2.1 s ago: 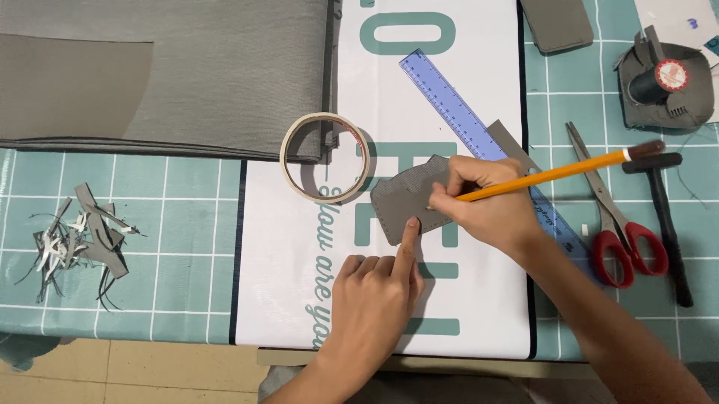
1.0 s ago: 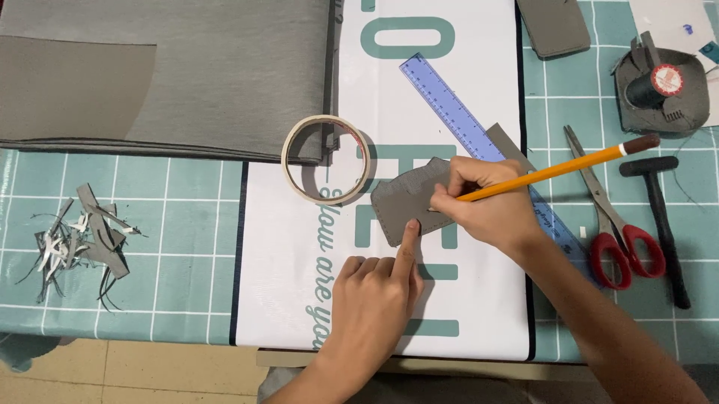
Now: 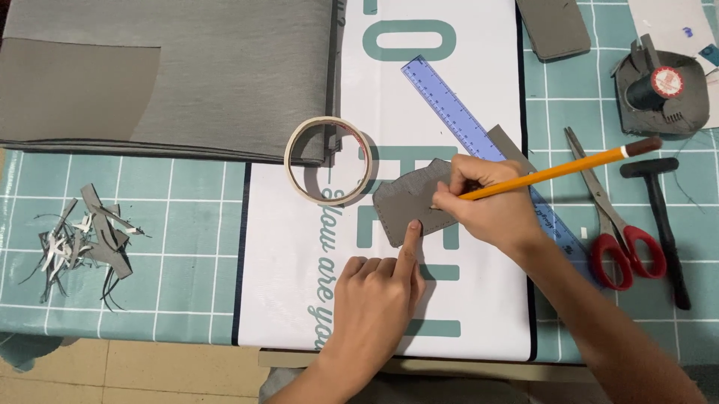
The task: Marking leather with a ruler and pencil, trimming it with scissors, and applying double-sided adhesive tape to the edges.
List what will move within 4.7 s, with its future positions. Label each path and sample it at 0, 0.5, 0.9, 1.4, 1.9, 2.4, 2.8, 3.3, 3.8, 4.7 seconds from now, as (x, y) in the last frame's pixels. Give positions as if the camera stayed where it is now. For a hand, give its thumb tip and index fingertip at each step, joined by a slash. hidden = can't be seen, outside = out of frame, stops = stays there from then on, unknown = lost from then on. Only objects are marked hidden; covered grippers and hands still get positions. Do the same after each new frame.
notched gray leather panel: (416, 203) (419, 202) (429, 202) (441, 199) stops
gray leather strap with hole: (511, 150) (511, 150) (511, 150) (515, 151) (502, 177) (460, 213) (438, 235) (377, 218) (319, 224) (391, 232)
red-handled scissors: (607, 210) (607, 210) (607, 210) (607, 210) (607, 210) (607, 210) (607, 210) (607, 210) (612, 209) (615, 233)
left hand: (407, 266)/(416, 225) (392, 239)/(401, 220) (397, 231)/(406, 223) (409, 265)/(419, 235) (429, 236)/(432, 208) (421, 231)/(431, 221) (445, 241)/(442, 228) (377, 230)/(346, 190) (316, 237)/(317, 230) (385, 253)/(387, 219)
right hand: (438, 189)/(466, 202) (528, 133)/(526, 131) (555, 152)/(533, 127) (513, 156)/(523, 143) (506, 183)/(496, 169) (500, 224)/(508, 184) (451, 248)/(452, 234) (574, 276)/(595, 248) (593, 275)/(606, 236) (625, 289)/(641, 239)

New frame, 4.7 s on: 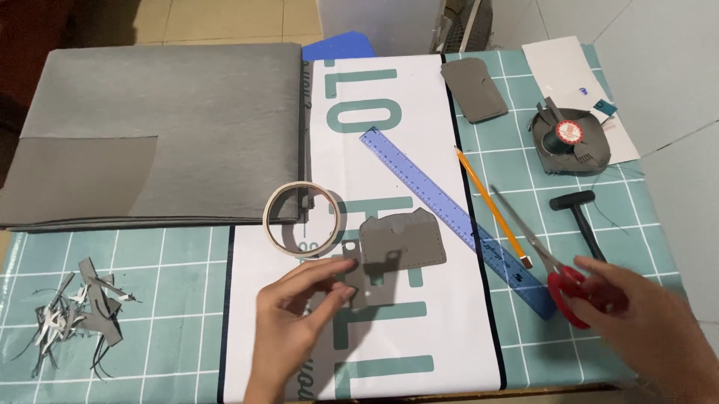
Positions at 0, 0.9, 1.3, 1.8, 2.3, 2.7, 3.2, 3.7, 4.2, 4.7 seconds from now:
gray leather strap with hole: (355, 273) (321, 278) (317, 291) (317, 292) (319, 292) (319, 301) stops
red-handled scissors: (546, 257) (668, 150) (607, 92) (571, 91) (617, 66) (654, 62) (667, 56) (652, 78) (647, 75) (657, 66)
dark green thread spool: (562, 137) (562, 137) (562, 137) (560, 129) (586, 111) (607, 116) (618, 116) (614, 123) (609, 129) (612, 123)
left hand: (352, 293)/(351, 262) (317, 297)/(300, 238) (308, 304)/(301, 288) (317, 299)/(309, 288) (318, 296)/(311, 287) (498, 134)/(471, 141) (552, 115)/(542, 122) (562, 118)/(562, 128) (558, 124)/(557, 133) (542, 122)/(549, 123)
right hand: (575, 308)/(580, 260) (619, 173)/(665, 156) (579, 131)/(603, 101) (555, 141)/(579, 100) (585, 120)/(619, 81) (605, 121)/(652, 87) (622, 114)/(669, 89) (614, 123)/(633, 108) (611, 137)/(642, 106) (615, 125)/(662, 92)

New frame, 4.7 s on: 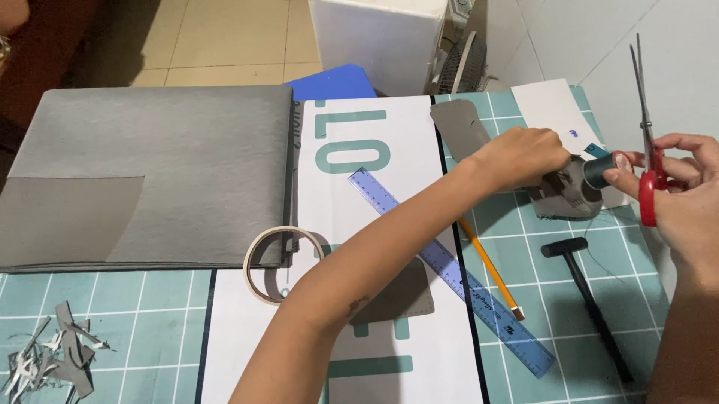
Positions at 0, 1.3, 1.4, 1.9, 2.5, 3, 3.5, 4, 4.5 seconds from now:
red-handled scissors: (646, 129) (590, 152) (589, 165) (378, 294) (482, 241) (436, 276) (466, 267) (482, 260) (503, 257)
dark green thread spool: (607, 169) (552, 189) (543, 196) stops
thin gray leather sliver: hidden (372, 304) (364, 304) (358, 295) (359, 317) (384, 322) (392, 337) (399, 331) (366, 283)
left hand: (537, 161)/(544, 163) (332, 288)/(355, 290) (347, 293)/(352, 285) (350, 296)/(346, 291) (349, 323)/(346, 313) (371, 335)/(370, 321) (379, 352)/(373, 338) (383, 353)/(375, 341) (358, 277)/(354, 283)
right hand: (609, 171)/(656, 140) (558, 189)/(607, 154) (553, 212)/(591, 174) (373, 327)/(399, 303) (462, 280)/(492, 265) (405, 347)/(431, 301) (409, 338)/(439, 298) (424, 329)/(449, 295) (451, 310)/(480, 291)

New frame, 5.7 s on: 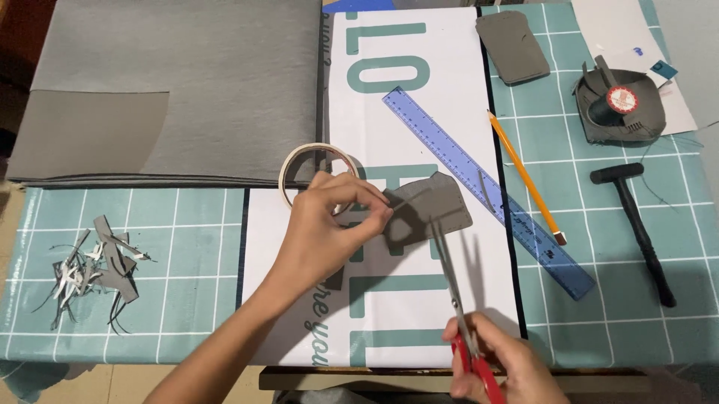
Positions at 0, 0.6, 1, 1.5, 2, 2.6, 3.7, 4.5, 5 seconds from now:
red-handled scissors: (456, 305) (452, 310) (458, 310) (456, 311) (450, 309) (447, 306) (526, 235) (524, 217) (528, 216)
thin gray leather sliver: (409, 201) (409, 243) (416, 232) (419, 238) (422, 236) (421, 235) (412, 227) (410, 212) (407, 214)
left hand: (385, 213)/(384, 221) (400, 246)/(394, 253) (409, 228)/(414, 237) (415, 243)/(415, 248) (418, 242)/(418, 240) (416, 240)/(419, 240) (399, 230)/(407, 219) (399, 218)/(407, 215) (383, 236)/(387, 234)
right hand: (443, 383)/(443, 343) (442, 394)/(450, 356) (443, 393)/(458, 354) (436, 397)/(456, 354) (424, 383)/(450, 349) (428, 384)/(447, 347) (507, 298)/(520, 272) (536, 265)/(548, 225) (432, 233)/(413, 214)

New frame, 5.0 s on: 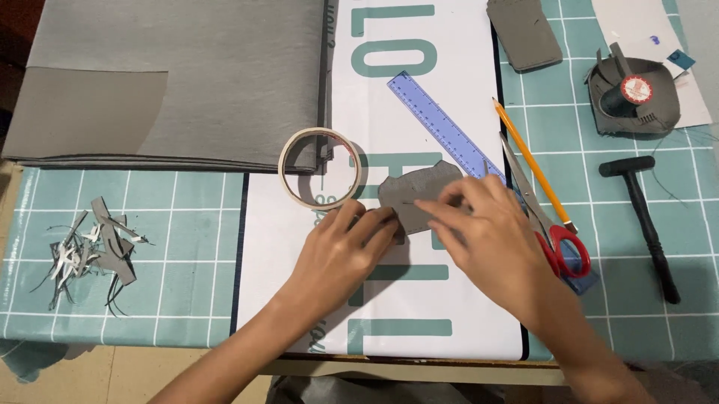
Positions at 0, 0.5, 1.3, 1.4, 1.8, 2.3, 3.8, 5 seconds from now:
gray leather strap with hole: hidden hidden (339, 240) (333, 243) (625, 161) hidden hidden hidden
left hand: (385, 227)/(389, 224) (394, 222)/(394, 226) (339, 268)/(329, 258) (338, 271)/(328, 270) (505, 303)/(498, 269) (389, 245)/(394, 234) (381, 207)/(385, 218) (375, 204)/(388, 212)
right hand: (435, 224)/(416, 204) (423, 225)/(412, 195) (442, 249)/(435, 227) (420, 264)/(414, 241) (587, 163)/(644, 145) (640, 88)/(668, 59) (402, 266)/(406, 243) (416, 266)/(431, 225)

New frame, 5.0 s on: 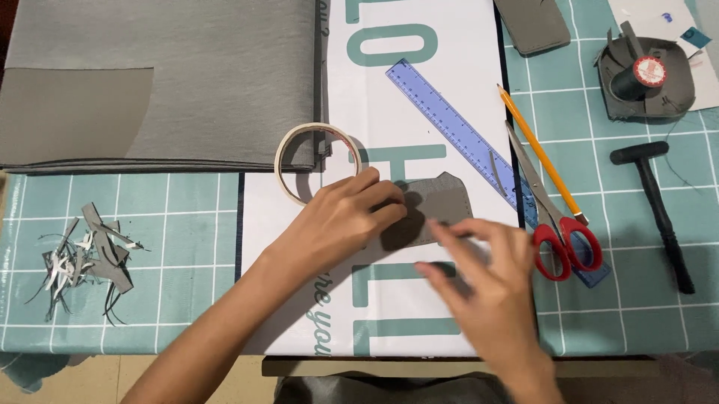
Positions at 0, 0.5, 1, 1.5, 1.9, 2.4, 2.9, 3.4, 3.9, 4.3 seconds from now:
red-handled scissors: (544, 202) (544, 202) (544, 202) (544, 202) (544, 202) (604, 216) (509, 323) (486, 325) stops
thin gray leather offcut: (495, 172) (495, 172) (504, 189) (461, 260) (431, 234) (436, 226) (459, 217) (463, 235) (478, 239) (481, 229)
left hand: (377, 203)/(391, 210) (431, 336)/(434, 334) (429, 317)/(431, 301) (447, 265)/(451, 262) (421, 246)/(426, 230) (426, 238)/(427, 226) (434, 231)/(411, 222) (438, 243)/(397, 245) (445, 249)/(404, 251) (444, 276)/(425, 215)
right hand: (421, 266)/(436, 223) (498, 192)/(514, 181) (503, 192)/(508, 197) (493, 250)/(479, 259) (562, 252)/(595, 213) (601, 247)/(593, 217) (494, 305)/(479, 326) (506, 332)/(479, 342) (491, 351)/(483, 352) (493, 391)/(483, 346)

